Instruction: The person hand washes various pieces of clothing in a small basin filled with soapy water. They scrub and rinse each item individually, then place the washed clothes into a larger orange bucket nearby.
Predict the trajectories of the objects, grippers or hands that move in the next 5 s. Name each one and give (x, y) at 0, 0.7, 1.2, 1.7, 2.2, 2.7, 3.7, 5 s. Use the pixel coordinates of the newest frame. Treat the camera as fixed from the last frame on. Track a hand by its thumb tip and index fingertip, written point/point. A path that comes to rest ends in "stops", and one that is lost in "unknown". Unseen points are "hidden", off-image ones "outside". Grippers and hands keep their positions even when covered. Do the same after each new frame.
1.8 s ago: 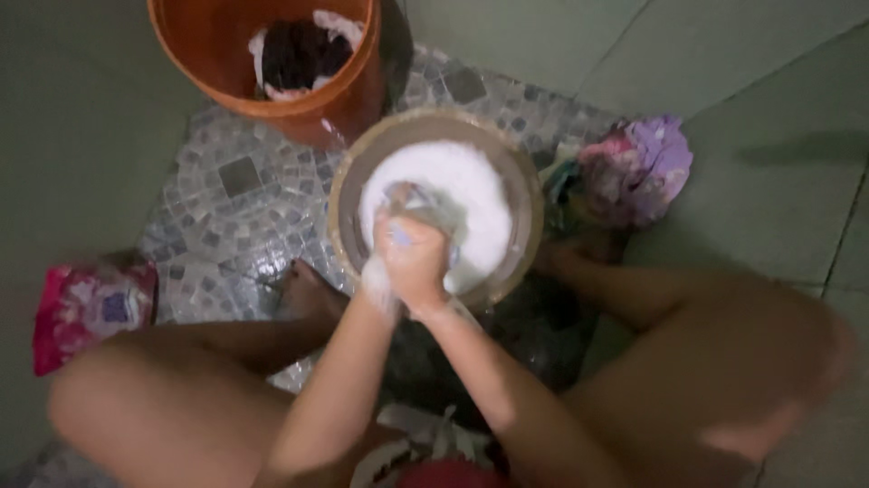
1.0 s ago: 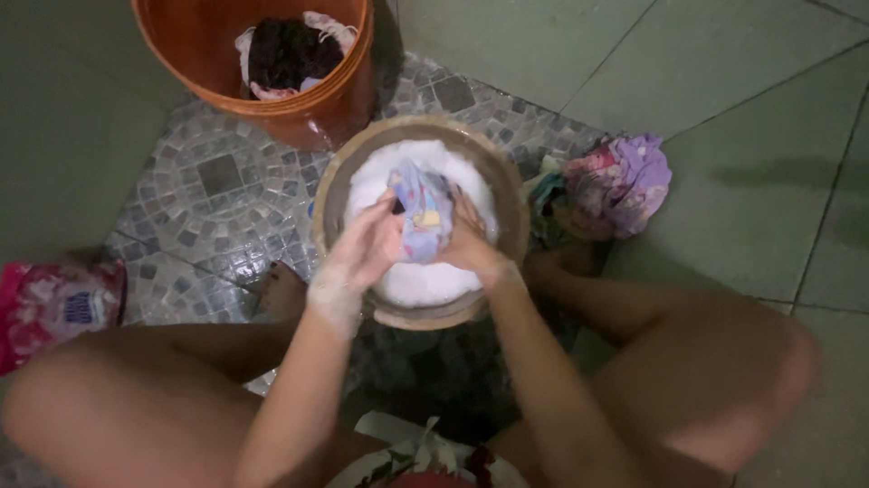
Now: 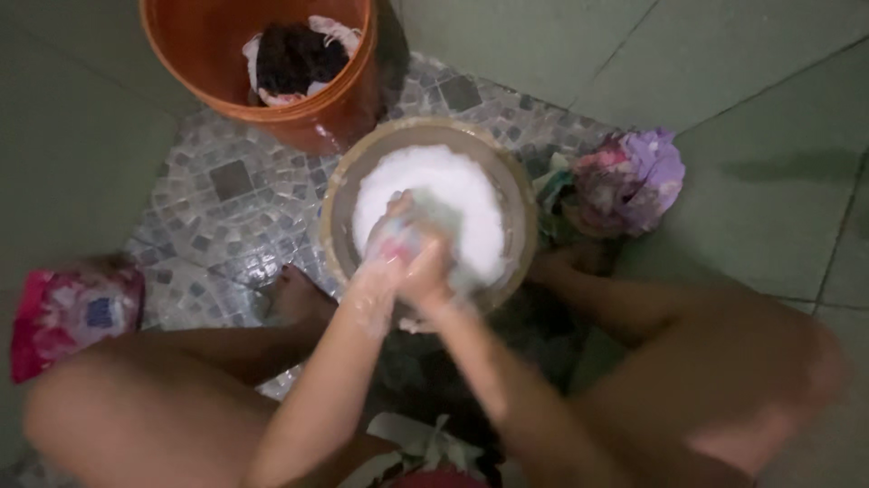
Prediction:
lavender patterned garment: (405, 236) (411, 216) (378, 222) (411, 258) (421, 217) (383, 221) (414, 231) (409, 212)
left hand: (416, 214)/(417, 197) (334, 203)/(361, 203) (327, 187)/(365, 179) (405, 205)/(425, 200) (382, 206)/(401, 204) (361, 196)/(375, 180) (319, 234)/(365, 221) (373, 216)/(410, 208)
right hand: (405, 224)/(411, 228) (492, 215)/(505, 171) (403, 247)/(403, 222) (400, 199)/(403, 192) (480, 200)/(481, 182) (409, 245)/(432, 236) (502, 191)/(506, 195) (382, 200)/(387, 194)

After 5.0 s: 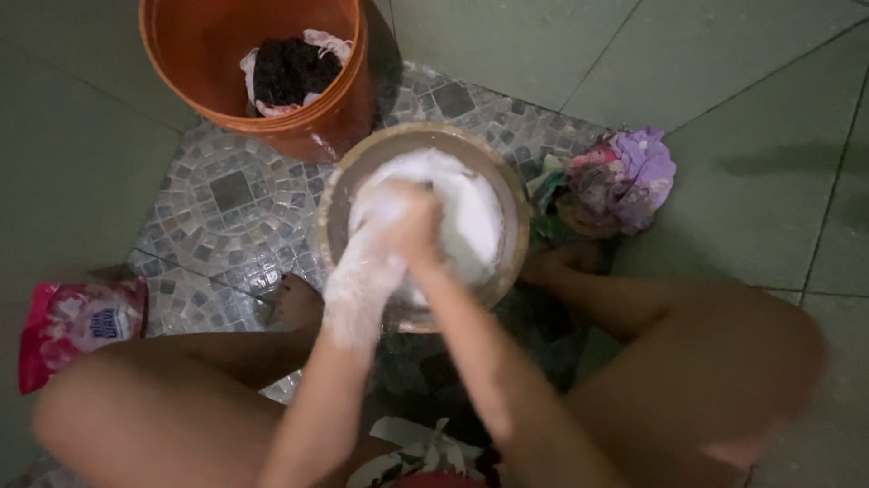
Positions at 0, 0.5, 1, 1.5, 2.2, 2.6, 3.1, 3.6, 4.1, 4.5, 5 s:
lavender patterned garment: (401, 210) (418, 235) (420, 228) (424, 230) (426, 241) (389, 222) (411, 268) (439, 258) (404, 200) (396, 231) (396, 238)
left hand: (366, 215)/(403, 207) (372, 209)/(411, 205) (362, 198)/(389, 198) (393, 208)/(410, 205) (385, 216)/(413, 214) (304, 205)/(357, 189) (394, 224)/(422, 221) (421, 238)/(438, 237) (335, 186)/(359, 176) (388, 204)/(420, 200) (404, 207)/(426, 206)
right hand: (373, 198)/(377, 192) (430, 156)/(435, 182) (435, 253)/(449, 197) (373, 217)/(383, 225) (453, 185)/(457, 181) (428, 253)/(432, 220) (402, 221)/(407, 227) (448, 195)/(448, 208) (431, 245)/(436, 213) (367, 240)/(373, 236) (395, 211)/(392, 216)

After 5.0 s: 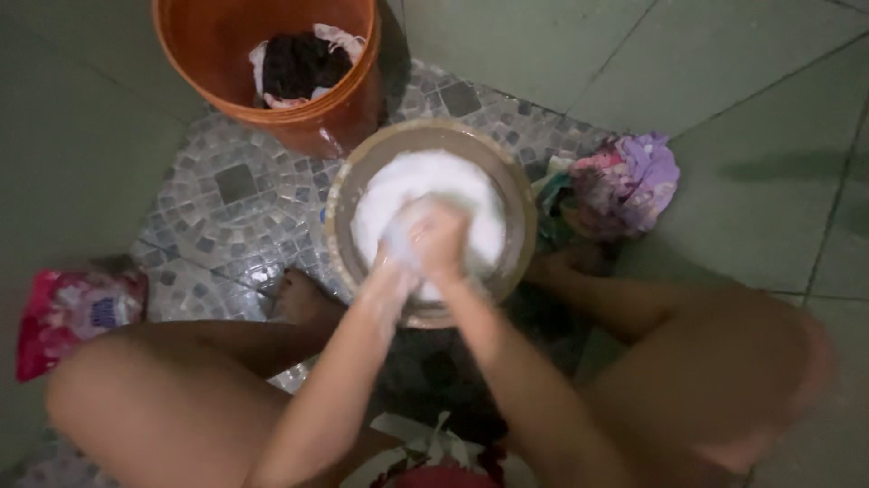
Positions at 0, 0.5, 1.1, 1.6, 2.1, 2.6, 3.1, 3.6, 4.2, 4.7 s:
lavender patterned garment: (405, 237) (424, 199) (403, 228) (408, 218) (415, 236) (412, 236) (415, 242) (439, 229) (430, 225) (420, 236)
left hand: (412, 207)/(434, 206) (350, 191)/(382, 182) (376, 190)/(406, 189) (395, 204)/(417, 209) (391, 215)/(415, 222) (394, 202)/(407, 192) (405, 211)/(425, 206) (382, 242)/(400, 263) (361, 193)/(417, 191) (398, 209)/(419, 204)
right hand: (405, 210)/(402, 215) (494, 183)/(494, 170) (373, 243)/(383, 225) (384, 220)/(393, 227) (440, 251)/(440, 206) (365, 260)/(376, 244) (395, 249)/(398, 255) (492, 200)/(491, 209) (435, 267)/(439, 211) (361, 256)/(386, 211)

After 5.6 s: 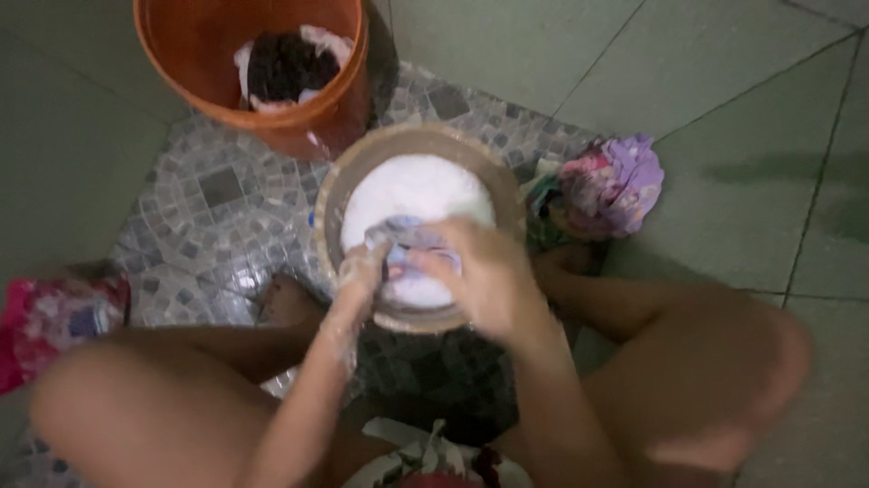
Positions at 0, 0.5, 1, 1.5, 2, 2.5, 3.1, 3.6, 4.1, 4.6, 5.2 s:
lavender patterned garment: (407, 244) (412, 271) (413, 273) (416, 276) (401, 252) (388, 284) (402, 262) (363, 230) (412, 251) (402, 236) (424, 243)
left hand: (385, 243)/(384, 250) (386, 249)/(388, 253) (388, 253)/(397, 257) (393, 257)/(403, 259) (350, 234)/(384, 229) (372, 227)/(403, 223) (368, 243)/(389, 236) (292, 215)/(329, 199) (398, 225)/(418, 221) (372, 219)/(360, 199) (406, 325)/(404, 323)
right hand: (431, 256)/(446, 226) (507, 267)/(485, 235) (503, 274)/(484, 231) (472, 252)/(489, 193) (418, 269)/(425, 219) (376, 246)/(377, 247) (446, 203)/(452, 202) (405, 252)/(409, 220) (399, 232)/(400, 234) (442, 209)/(448, 204) (441, 310)/(439, 300)

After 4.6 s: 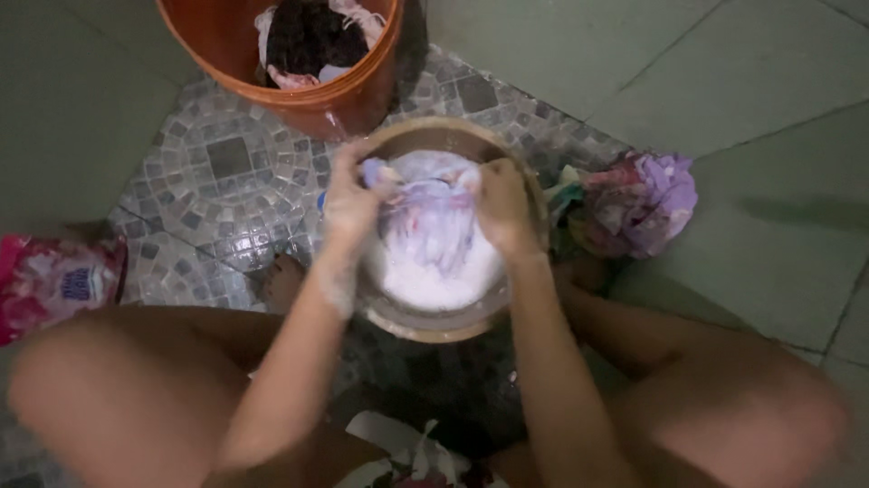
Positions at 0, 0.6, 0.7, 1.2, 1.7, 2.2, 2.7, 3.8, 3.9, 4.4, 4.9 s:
lavender patterned garment: (428, 210) (452, 218) (457, 220) (480, 228) (437, 190) (459, 198) (452, 189) outside (315, 26) stops
left hand: (394, 186)/(384, 163) (411, 296)/(409, 293) (409, 302)/(407, 300) (498, 224)/(498, 194) (395, 188)/(426, 196) (461, 189)/(471, 179) (485, 233)/(478, 228) (418, 225)/(411, 208) (413, 226)/(410, 215) (411, 235)/(412, 228) (439, 253)/(436, 210)
right hand: (468, 185)/(475, 180) (448, 286)/(447, 275) (450, 293)/(448, 281) (451, 235)/(451, 207) (449, 219)/(454, 136) (473, 159)/(466, 141) (424, 149)/(424, 128) outside (378, 53)/(383, 39) (453, 254)/(460, 243) (483, 185)/(470, 192)

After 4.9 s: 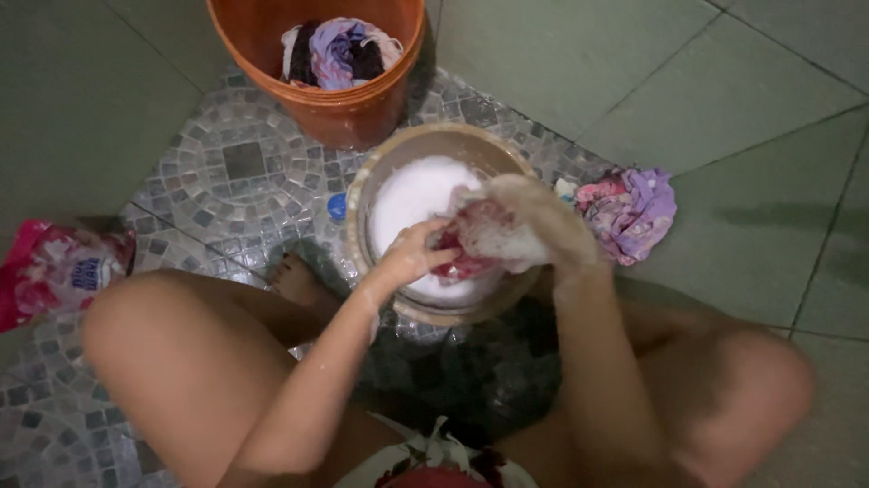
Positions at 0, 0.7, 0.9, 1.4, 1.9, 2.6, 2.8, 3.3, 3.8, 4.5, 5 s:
red garment: (472, 241) (448, 223) (452, 211) (471, 200) (446, 201) (430, 203) (431, 197) (432, 231) (438, 220) (447, 227) (409, 206)
left hand: (455, 254)/(452, 215) (411, 176)/(413, 174) (391, 178)/(387, 160) (462, 182)/(470, 188) (439, 157)/(462, 153) (365, 168)/(392, 161) (349, 157)/(381, 154) (431, 217)/(438, 225) (419, 197)/(436, 199) (388, 198)/(415, 200) (370, 180)/(389, 171)
right hand: (503, 188)/(489, 196) (500, 230)/(503, 226) (534, 205)/(529, 197) (489, 142)/(479, 126) (523, 163)/(535, 128) (560, 165)/(546, 172) (579, 142)/(568, 144) (476, 265)/(472, 219) (400, 215)/(421, 197) (504, 183)/(508, 190) (417, 238)/(428, 223)

